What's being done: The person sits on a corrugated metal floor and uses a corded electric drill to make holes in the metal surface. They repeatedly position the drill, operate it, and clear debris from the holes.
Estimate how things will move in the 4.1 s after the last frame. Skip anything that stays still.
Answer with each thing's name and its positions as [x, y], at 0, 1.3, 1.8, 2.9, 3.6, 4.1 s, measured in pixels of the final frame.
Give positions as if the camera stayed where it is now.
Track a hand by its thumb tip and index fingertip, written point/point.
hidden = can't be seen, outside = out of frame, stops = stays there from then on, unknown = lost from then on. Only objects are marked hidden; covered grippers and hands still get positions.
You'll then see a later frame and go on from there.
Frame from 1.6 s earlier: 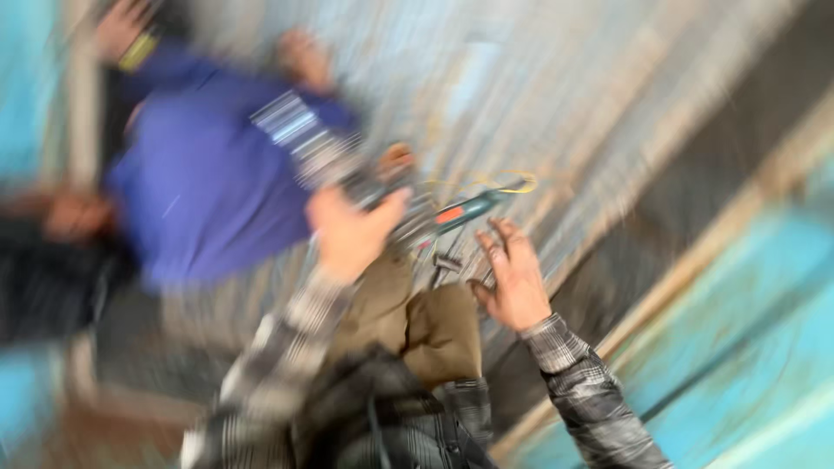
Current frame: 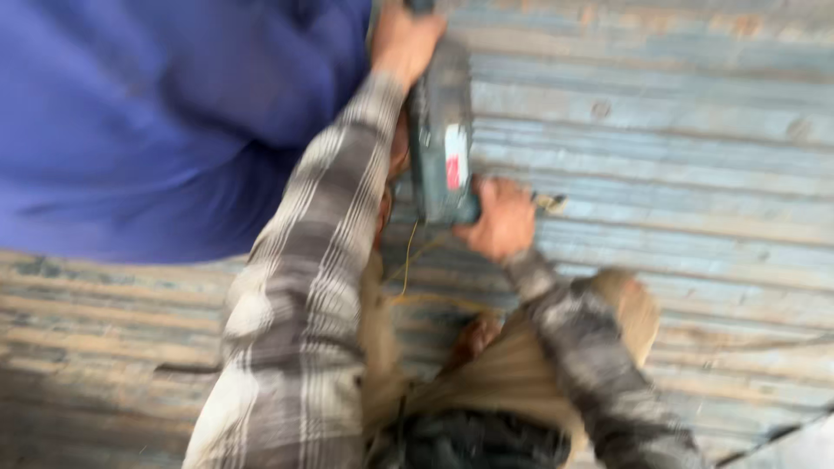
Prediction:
grey and teal corded electric drill: [440, 104] [447, 76] [446, 79] [529, 208] [515, 219] [511, 228]
left hand: [445, 16]/[419, 7] outside [460, 14]/outside [364, 14]/[337, 7] [347, 5]/[330, 1] unknown
right hand: [456, 224]/[476, 182] [452, 200]/[476, 159] [452, 198]/[479, 160] [518, 244]/[534, 215] [504, 260]/[522, 223] [501, 267]/[520, 231]

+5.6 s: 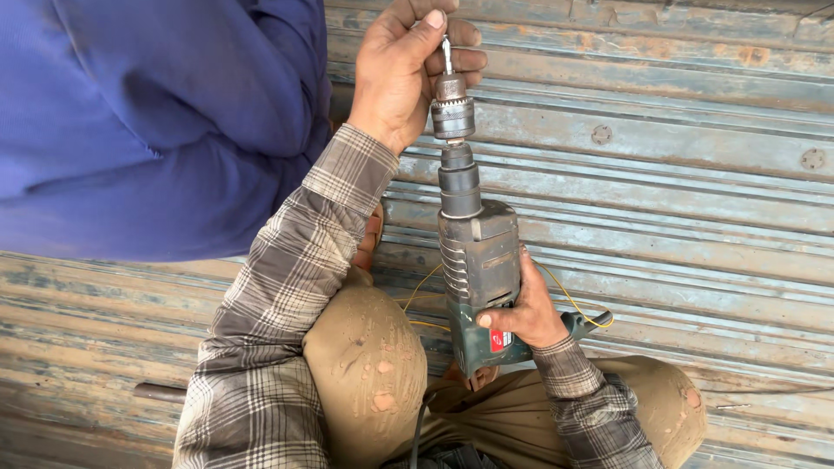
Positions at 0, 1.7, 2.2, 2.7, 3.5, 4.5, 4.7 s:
grey and teal corded electric drill: [480, 254] [452, 214] [449, 203] [441, 189] [442, 147] [461, 135] [457, 128]
left hand: [433, 14]/[448, 10] outside unknown
right hand: [480, 319]/[494, 237] [426, 274]/[480, 190] [427, 268]/[476, 171] [423, 249]/[474, 160] [402, 193]/[466, 126] [448, 259]/[475, 231] [433, 244]/[468, 226]

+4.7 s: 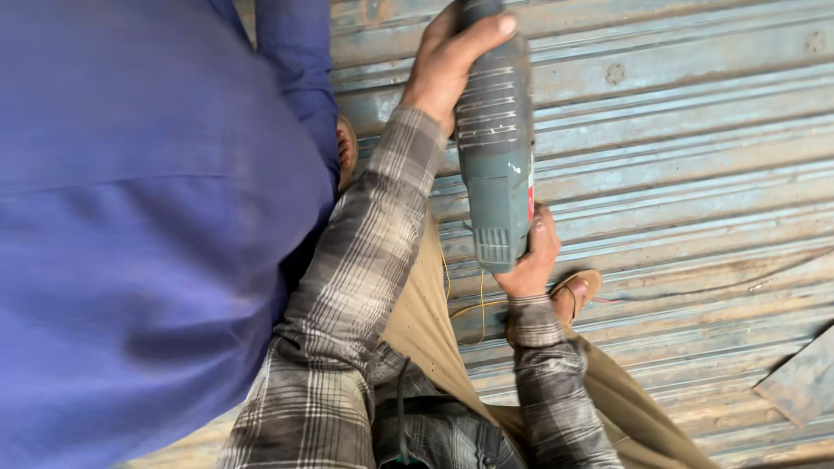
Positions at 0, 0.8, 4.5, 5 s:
grey and teal corded electric drill: [496, 111] [526, 150] [483, 122] [482, 123]
right hand: [490, 232]/[522, 205] [518, 253]/[517, 230] [469, 234]/[477, 219] [467, 237]/[475, 225]

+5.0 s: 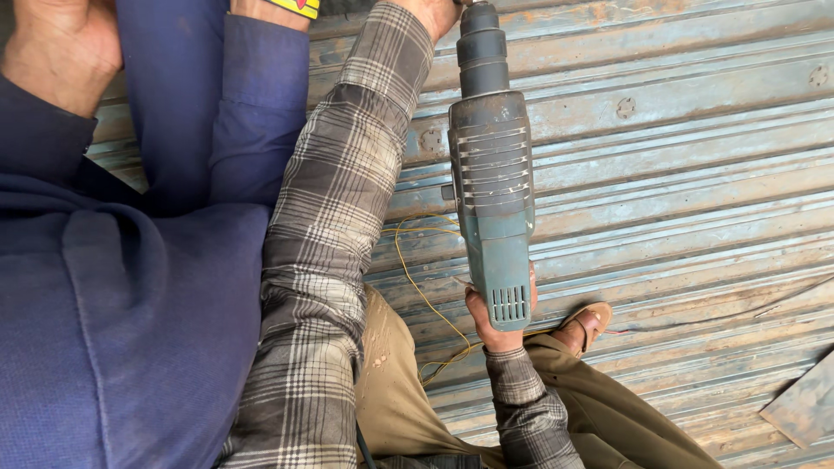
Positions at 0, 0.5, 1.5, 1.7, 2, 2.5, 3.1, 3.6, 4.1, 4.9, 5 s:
grey and teal corded electric drill: [491, 167] [478, 161] [476, 170] [476, 170] [469, 170] [475, 171] [475, 175] stops
right hand: [474, 283]/[483, 272] [464, 278]/[476, 259] [460, 282]/[474, 265] [458, 282]/[473, 265] [450, 287]/[468, 260] [456, 283]/[469, 262] [457, 280]/[466, 264] [456, 281]/[465, 266] [454, 288]/[462, 272] stops

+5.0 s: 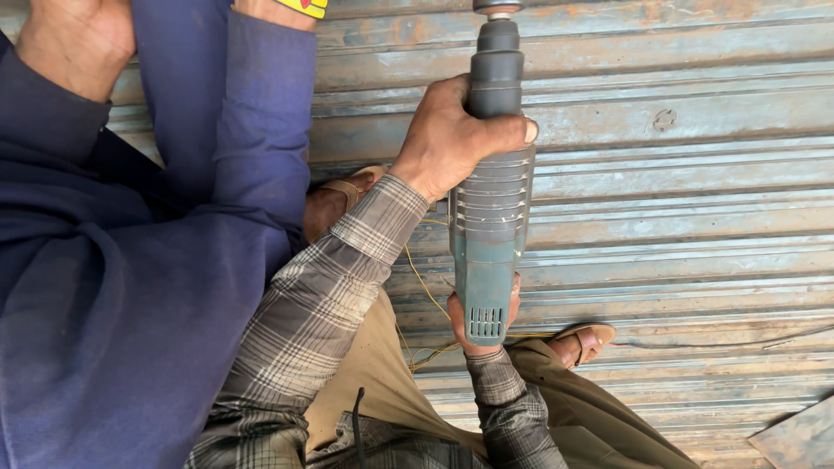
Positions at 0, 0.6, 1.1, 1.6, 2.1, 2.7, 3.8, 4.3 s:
grey and teal corded electric drill: [493, 189] [493, 191] [493, 191] [493, 193] [494, 192] [493, 194] [526, 145] [548, 141]
left hand: [529, 134]/[510, 124] [530, 134]/[509, 124] [530, 137]/[510, 126] [528, 138]/[512, 123] [529, 138]/[509, 126] [529, 137]/[510, 125] [576, 39]/[552, 16] [560, 7]/outside
right hand: [461, 290]/[471, 278] [460, 292]/[470, 279] [460, 294]/[471, 278] [463, 292]/[471, 280] [462, 295]/[470, 280] [466, 294]/[470, 285] [517, 255]/[551, 236] [570, 237]/[541, 226]

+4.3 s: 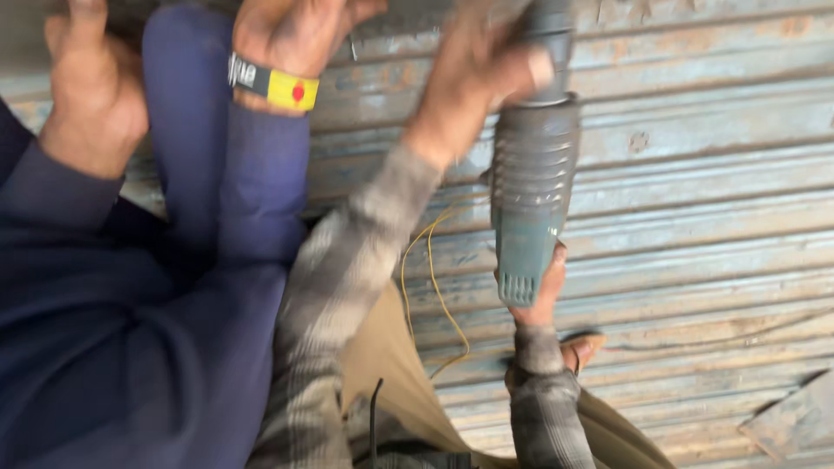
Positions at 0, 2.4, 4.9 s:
grey and teal corded electric drill: [534, 159] [506, 268] [523, 299]
right hand: [561, 247]/[533, 238] [501, 324]/[525, 289] [498, 363]/[535, 312]

